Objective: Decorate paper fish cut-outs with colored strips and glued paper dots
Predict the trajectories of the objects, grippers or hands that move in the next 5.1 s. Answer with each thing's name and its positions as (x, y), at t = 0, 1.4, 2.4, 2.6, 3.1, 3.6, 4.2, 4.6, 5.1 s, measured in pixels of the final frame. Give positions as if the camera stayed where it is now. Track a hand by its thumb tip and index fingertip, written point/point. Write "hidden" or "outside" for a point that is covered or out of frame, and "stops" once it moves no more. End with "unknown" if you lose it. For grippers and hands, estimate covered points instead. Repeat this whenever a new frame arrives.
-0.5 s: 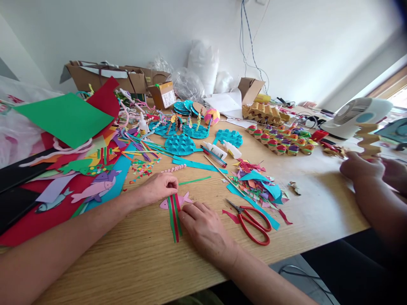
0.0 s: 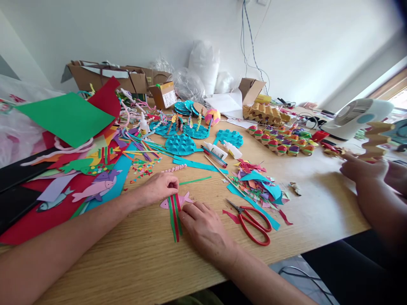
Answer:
left hand: (177, 190)/(175, 193) (176, 189)/(177, 192) (173, 229)/(186, 228) (175, 229)/(184, 227) (176, 230)/(185, 227) (173, 233)/(185, 229) (170, 235)/(185, 231) (157, 212)/(163, 217) (158, 218)/(169, 220)
right hand: (181, 219)/(181, 220) (181, 224)/(180, 223) (184, 198)/(181, 206) (182, 199)/(179, 206) (180, 195)/(177, 200) (178, 195)/(175, 200) (184, 189)/(181, 194) (200, 223)/(198, 228) (206, 236)/(202, 242)

